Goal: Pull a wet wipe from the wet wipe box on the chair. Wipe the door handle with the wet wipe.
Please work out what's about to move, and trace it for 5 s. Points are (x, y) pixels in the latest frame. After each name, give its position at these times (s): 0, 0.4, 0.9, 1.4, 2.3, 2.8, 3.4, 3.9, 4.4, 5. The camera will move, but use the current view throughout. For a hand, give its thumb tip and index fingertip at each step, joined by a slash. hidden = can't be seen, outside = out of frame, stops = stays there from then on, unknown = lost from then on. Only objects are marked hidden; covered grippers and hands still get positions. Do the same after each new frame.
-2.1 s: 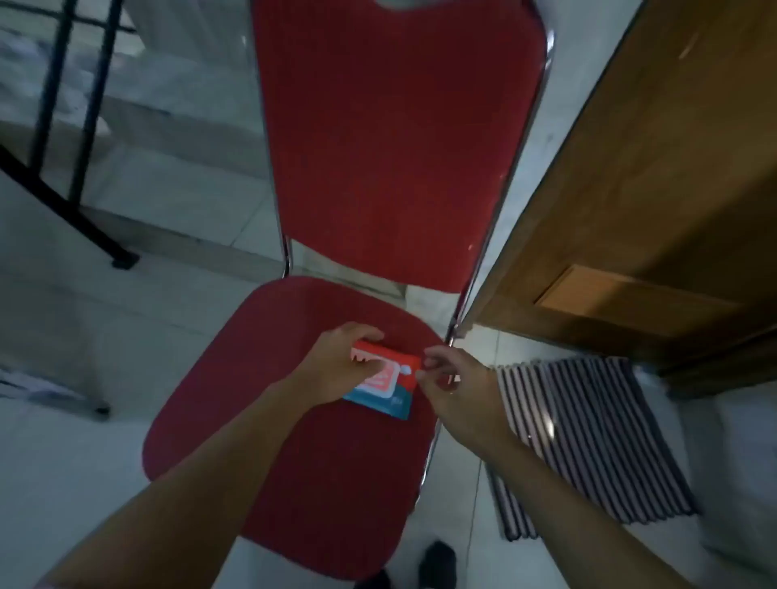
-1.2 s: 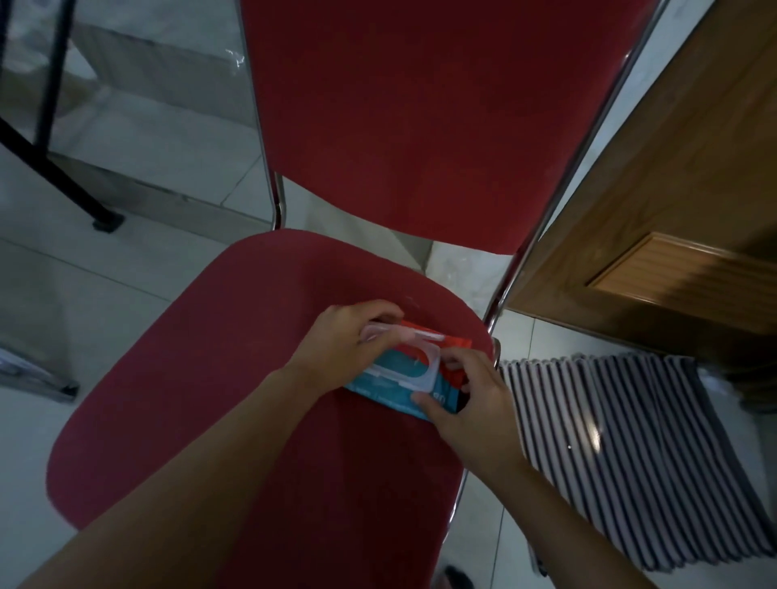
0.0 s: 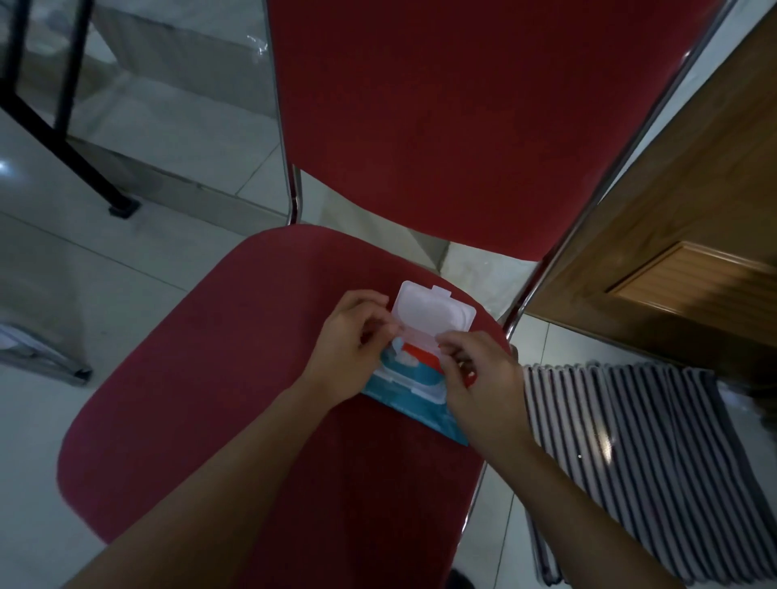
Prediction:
red and teal wet wipe pack: (416, 376) (405, 366) (415, 375) (419, 373) (425, 386) (409, 378) hidden hidden hidden hidden
white wet wipe: hidden hidden (428, 338) (490, 383) (465, 412) (568, 375) hidden hidden hidden hidden
left hand: (388, 324)/(394, 326) (367, 307)/(380, 310) (377, 322)/(384, 323) (390, 352)/(393, 325) (405, 367)/(409, 306) (558, 357)/(561, 335) unknown
right hand: (447, 355)/(438, 334) (400, 352)/(397, 351) (458, 320)/(444, 323) (483, 345)/(481, 324) (454, 379)/(434, 374) (597, 357)/(587, 327) unknown

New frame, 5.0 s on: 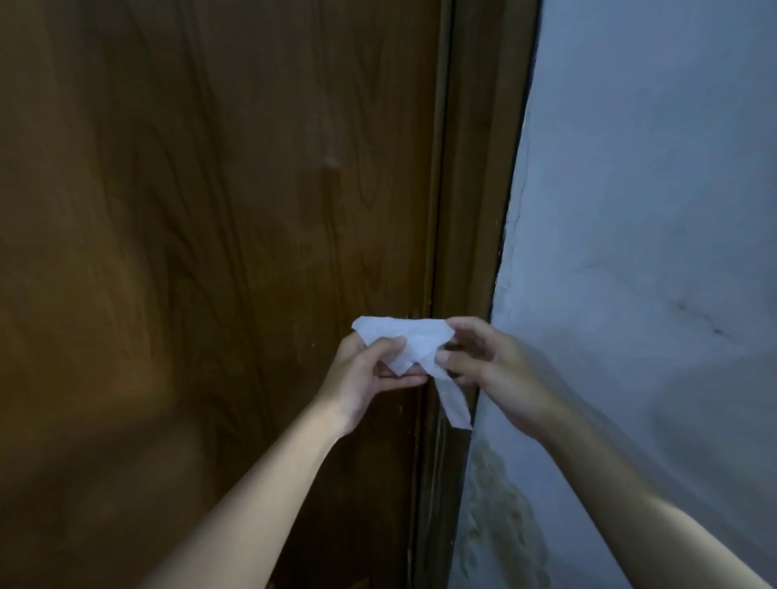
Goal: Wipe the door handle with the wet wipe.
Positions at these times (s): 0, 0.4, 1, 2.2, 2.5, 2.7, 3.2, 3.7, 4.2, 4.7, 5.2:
white wet wipe: (415, 349) (430, 358) (439, 327) (422, 347) (419, 344) (413, 350) (414, 351) (412, 352) (426, 374) (409, 352) (429, 370)
left hand: (402, 337)/(411, 324) (402, 337)/(411, 323) (425, 335)/(427, 322) (415, 368)/(395, 310) (409, 365)/(395, 312) (411, 365)/(396, 313) (415, 364)/(404, 320) stops
right hand: (436, 354)/(433, 326) (426, 339)/(422, 336) (466, 308)/(429, 296) (428, 354)/(420, 331) (422, 361)/(420, 323) (416, 370)/(419, 332) (425, 362)/(414, 331) (422, 373)/(411, 346) (420, 362)/(421, 334) (416, 371)/(408, 341) (431, 363)/(422, 334)

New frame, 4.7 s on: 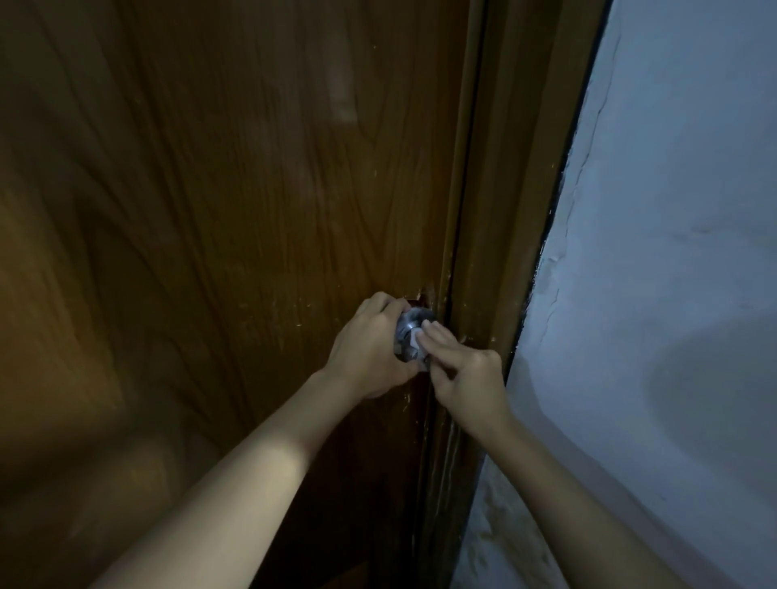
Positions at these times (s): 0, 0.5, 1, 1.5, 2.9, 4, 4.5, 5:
white wet wipe: (420, 340) (444, 363) (426, 371) (449, 361) (395, 331) (428, 341) (423, 351) (417, 362)
left hand: (428, 356)/(416, 300) (429, 359)/(416, 300) (426, 360)/(413, 300) (424, 369)/(413, 300) (393, 343)/(398, 321) (390, 382)/(425, 366) unknown
right hand: (427, 364)/(419, 327) (447, 354)/(437, 317) (422, 373)/(412, 362) (454, 354)/(452, 328) (469, 360)/(463, 347) (450, 359)/(438, 317) (447, 362)/(425, 320) (447, 358)/(424, 320)

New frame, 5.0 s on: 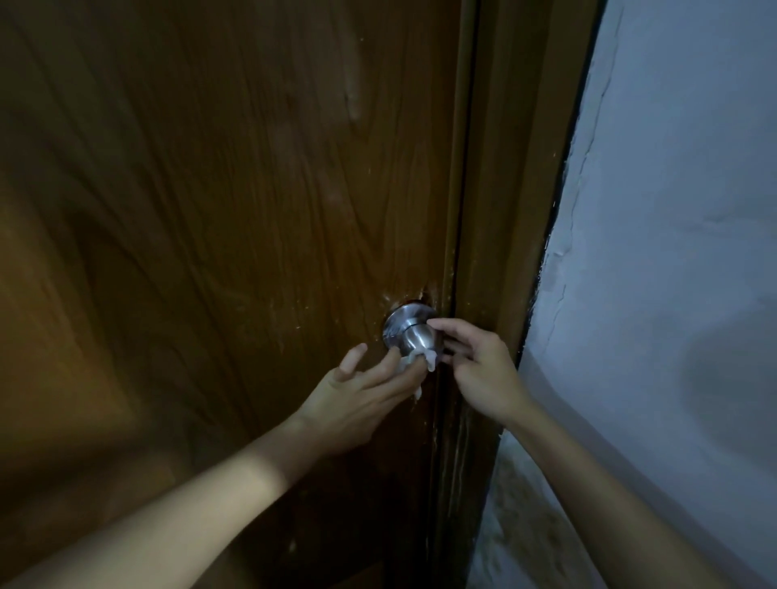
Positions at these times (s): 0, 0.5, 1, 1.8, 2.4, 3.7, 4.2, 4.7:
white wet wipe: (419, 363) (400, 330) (444, 358) (417, 335) (434, 331) (433, 337) (420, 326) (442, 404)
left hand: (379, 410)/(415, 365) (422, 368)/(415, 326) (403, 351)/(439, 349) (403, 342)/(421, 361) (406, 344)/(425, 356) (391, 345)/(424, 369) (360, 354)/(402, 373) (384, 379)/(389, 363)
right hand: (450, 360)/(426, 320) (447, 355)/(431, 320) (449, 353)/(443, 333) (431, 355)/(419, 323) (434, 358)/(430, 326) (429, 362)/(415, 343) (408, 356)/(396, 345) (443, 398)/(431, 381)

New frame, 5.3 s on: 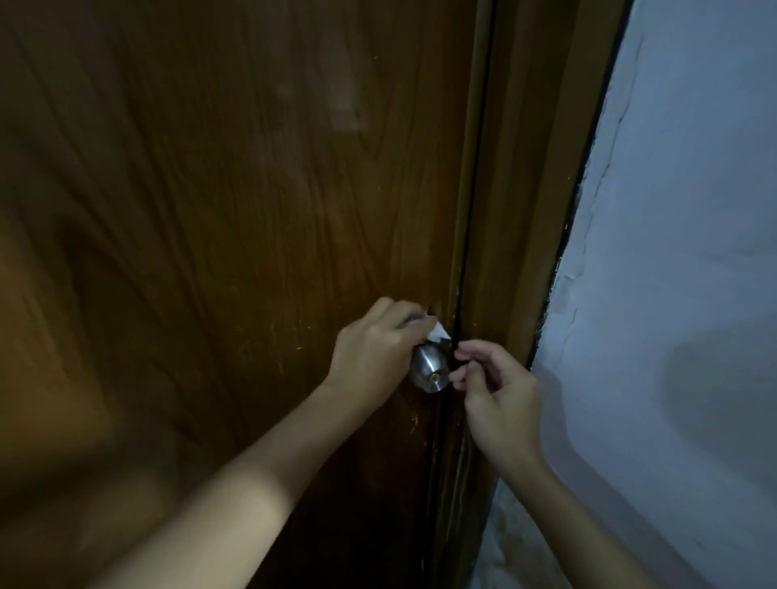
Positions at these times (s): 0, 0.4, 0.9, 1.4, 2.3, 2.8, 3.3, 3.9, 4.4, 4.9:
white wet wipe: (437, 332) (435, 327) (435, 326) (446, 333) (434, 337) (427, 337) (406, 347) (404, 349) (398, 372) (413, 412)
left hand: (419, 340)/(427, 322) (406, 356)/(418, 331) (412, 334)/(415, 330) (425, 340)/(417, 338) (397, 341)/(414, 335) (378, 345)/(409, 334) (372, 347)/(401, 335) (380, 359)/(396, 345) (377, 378)/(394, 367) (410, 402)/(411, 396)
right hand: (467, 362)/(454, 343) (449, 343)/(444, 311) (458, 347)/(442, 308) (457, 350)/(439, 302) (454, 357)/(447, 305) (449, 356)/(447, 304) (455, 356)/(435, 319) (453, 355)/(432, 324) (452, 354)/(429, 328) (433, 408)/(431, 392)

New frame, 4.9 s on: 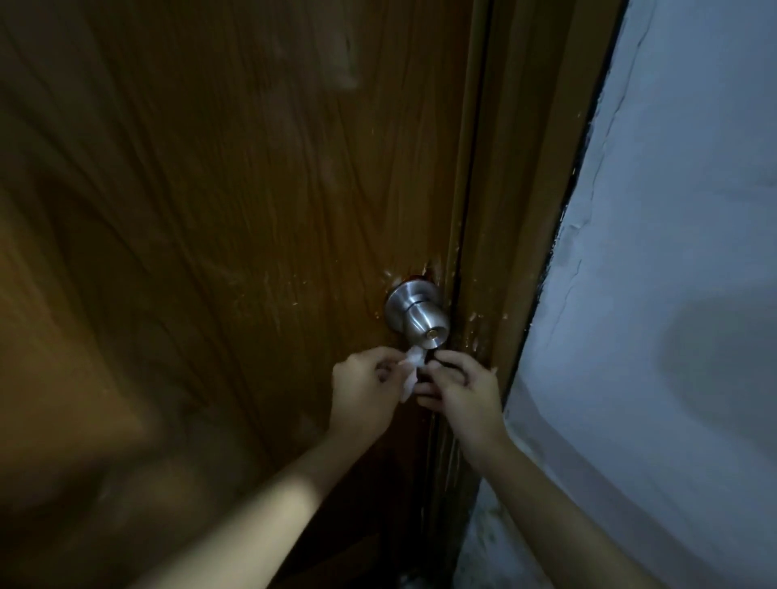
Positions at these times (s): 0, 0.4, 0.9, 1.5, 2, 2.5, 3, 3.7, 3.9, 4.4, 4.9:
white wet wipe: (412, 369) (395, 341) (417, 321) (445, 295) (408, 287) (382, 318) (390, 294) (431, 315) (426, 359) (400, 389) (408, 387)
left hand: (409, 359)/(409, 354) (409, 334)/(377, 293) (439, 326)/(403, 266) (438, 329)/(405, 270) (417, 337)/(400, 277) (390, 365)/(375, 293) (382, 354)/(370, 281) (390, 352)/(383, 287) (392, 359)/(388, 297) (401, 381)/(402, 336) (400, 357)/(397, 372)
right hand: (432, 365)/(430, 350) (397, 348)/(397, 335) (430, 333)/(427, 316) (443, 311)/(436, 290) (409, 311)/(395, 285) (386, 324)/(384, 321) (396, 307)/(395, 304) (444, 333)/(431, 311) (429, 363)/(417, 354) (410, 388)/(393, 380) (418, 398)/(408, 389)

